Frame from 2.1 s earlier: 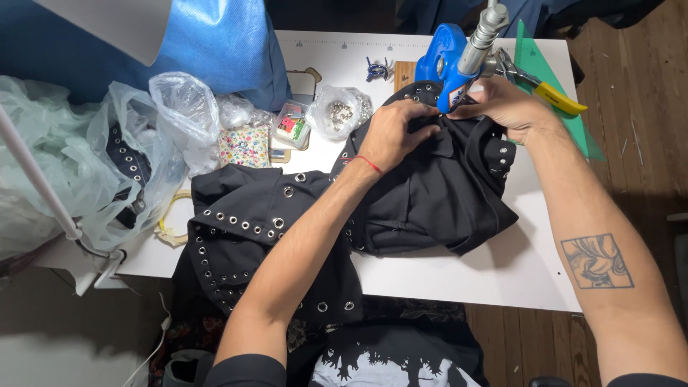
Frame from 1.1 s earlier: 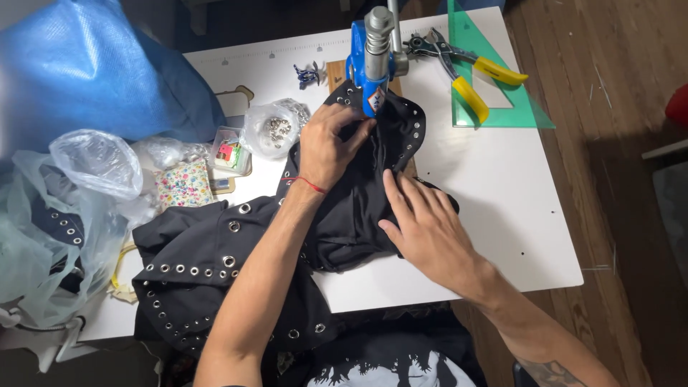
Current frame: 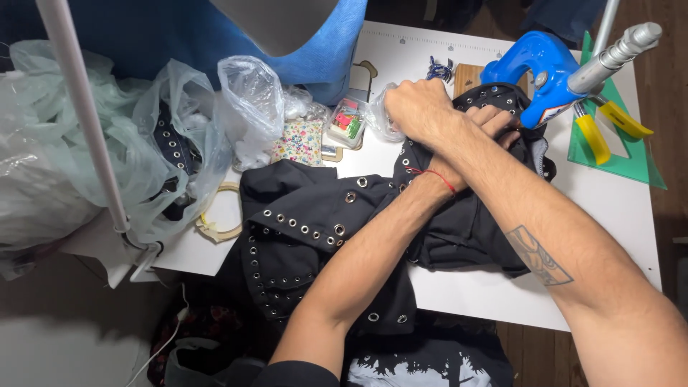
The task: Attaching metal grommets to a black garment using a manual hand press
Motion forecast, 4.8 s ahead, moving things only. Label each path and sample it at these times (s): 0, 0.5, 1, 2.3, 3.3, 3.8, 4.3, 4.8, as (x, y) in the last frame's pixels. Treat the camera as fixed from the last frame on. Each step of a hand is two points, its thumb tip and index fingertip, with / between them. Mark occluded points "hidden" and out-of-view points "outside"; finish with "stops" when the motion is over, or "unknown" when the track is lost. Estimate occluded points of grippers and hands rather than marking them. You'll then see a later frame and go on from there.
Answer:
black garment with metal grommets: (435, 239) (437, 236) (438, 237) (434, 234) (430, 233) (442, 221) stops
small silver grommet: hidden hidden hidden hidden hidden (533, 133) (514, 129) (513, 128)
right hand: (399, 123)/(401, 117) (398, 124)/(400, 116) (398, 123)/(401, 112) (405, 109)/(401, 119) (405, 109)/(404, 119) (531, 138)/(535, 134) (517, 130)/(525, 126) (519, 126)/(527, 123)

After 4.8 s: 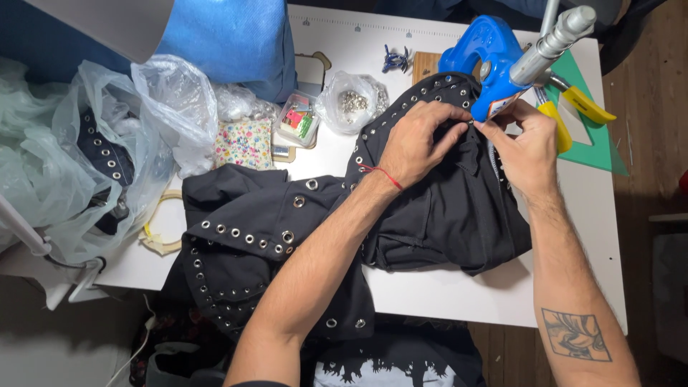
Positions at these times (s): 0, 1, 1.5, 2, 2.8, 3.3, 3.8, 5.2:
metal press lever with blue grip: (552, 11) (552, 11) (552, 11) (552, 11) (552, 11) (552, 11) (552, 11) outside
left hand: (464, 128)/(468, 121) (464, 130)/(466, 123) (464, 131)/(467, 122) (471, 127)/(465, 124) (478, 128)/(469, 122) (476, 132)/(471, 123) stops
right hand: (478, 120)/(487, 116) (474, 125)/(480, 120) (475, 123)/(477, 112) (480, 123)/(486, 122) (480, 134)/(483, 123) (482, 134)/(482, 123) (484, 137)/(484, 124) outside

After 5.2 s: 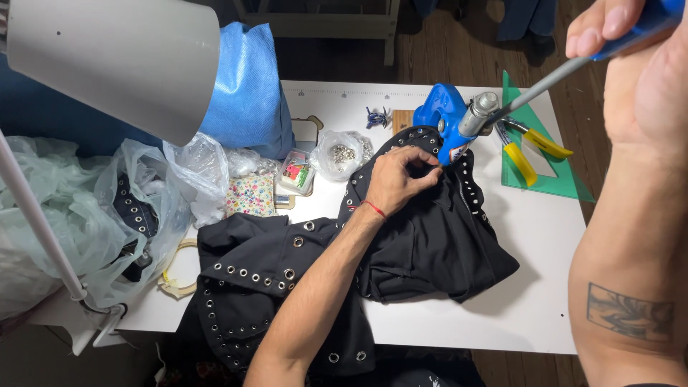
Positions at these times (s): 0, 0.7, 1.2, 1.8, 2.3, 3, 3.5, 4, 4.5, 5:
black garment with metal grommets: (387, 258) (388, 255) (389, 255) (387, 258) (354, 252) (360, 271) (360, 274) (356, 272) (363, 273) (363, 274)
metal press lever with blue grip: (575, 67) (537, 35) (515, 17) (486, 23) (486, 23) hidden hidden hidden hidden hidden
left hand: (440, 172)/(435, 166) (437, 176)/(433, 163) (437, 176)/(434, 162) (439, 171)/(436, 165) (443, 227)/(440, 227) (408, 260)/(395, 277) (430, 286)/(415, 295) (393, 273)/(396, 276) (324, 268)/(383, 283) (353, 252)/(401, 218)

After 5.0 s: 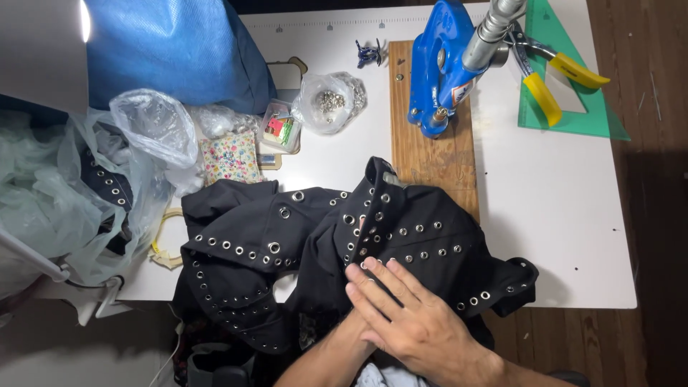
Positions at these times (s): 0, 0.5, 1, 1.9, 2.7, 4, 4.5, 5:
black garment with metal grommets: (349, 247) (346, 252) (344, 255) (352, 256) (344, 255) (336, 252) stops
left hand: (339, 223)/(390, 183) (365, 300)/(360, 238) (325, 349)/(349, 296) (341, 262)/(398, 247) (335, 258)/(392, 241) (327, 256)/(376, 237) (325, 256)/(376, 237) (334, 259)/(379, 242)
right hand: (357, 331)/(350, 289) (369, 310)/(367, 253) outside (317, 105)/(322, 103) (318, 119)/(315, 110) (559, 165)/(555, 171) (556, 172)/(557, 169) (421, 196)/(426, 191)

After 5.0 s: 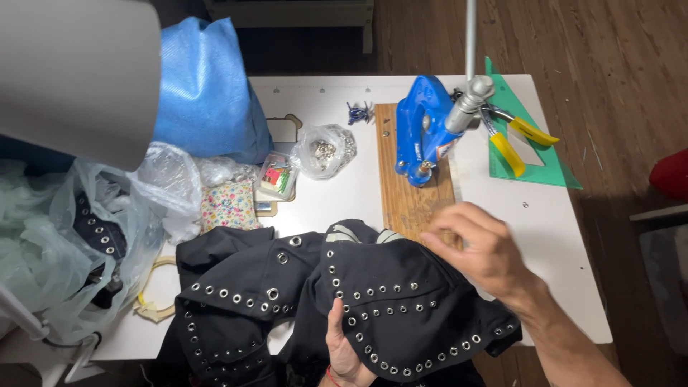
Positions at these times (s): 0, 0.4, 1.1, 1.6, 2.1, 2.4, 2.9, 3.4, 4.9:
black garment with metal grommets: (333, 292) (342, 293) (340, 288) (339, 297) (346, 296) (345, 296) (343, 307) (348, 308) (373, 306)
small silver grommet: hidden hidden hidden (331, 149) (433, 248) (452, 268) (439, 283) (440, 289) hidden
left hand: (336, 299)/(380, 280) (345, 304)/(390, 287) (339, 296)/(390, 278) (351, 306)/(389, 288) (404, 294)/(393, 267) (403, 297)/(393, 271) (402, 306)/(398, 280) (402, 304)/(409, 284) unknown
right hand: (426, 233)/(431, 228) (346, 151)/(330, 148) (333, 134)/(333, 134) (340, 153)/(335, 153) (432, 257)/(432, 247) (452, 280)/(453, 269) (443, 289)/(445, 288) (440, 291)/(444, 288) (449, 314)/(445, 280)

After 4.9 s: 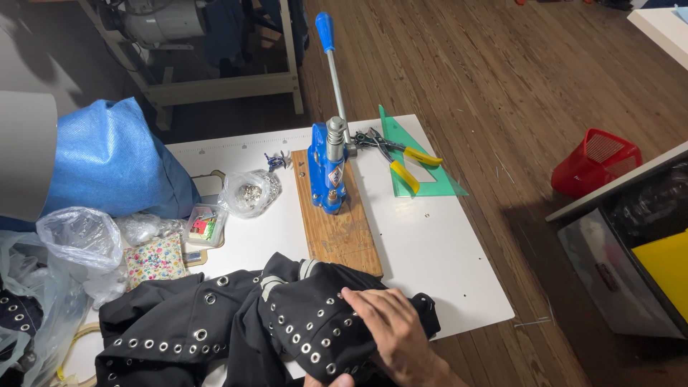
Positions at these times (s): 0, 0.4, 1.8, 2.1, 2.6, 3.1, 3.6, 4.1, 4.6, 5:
black garment with metal grommets: (285, 328) (282, 331) (301, 306) (306, 305) (304, 296) (302, 292) stops
right hand: (353, 321)/(347, 291) (358, 327)/(349, 304) (360, 257)/(354, 236) (348, 234)/(337, 211) (343, 202)/(344, 182) (340, 204)/(342, 180) (332, 217)/(335, 190) (330, 199)/(347, 171) (339, 187)/(354, 163) (338, 190)/(344, 155)

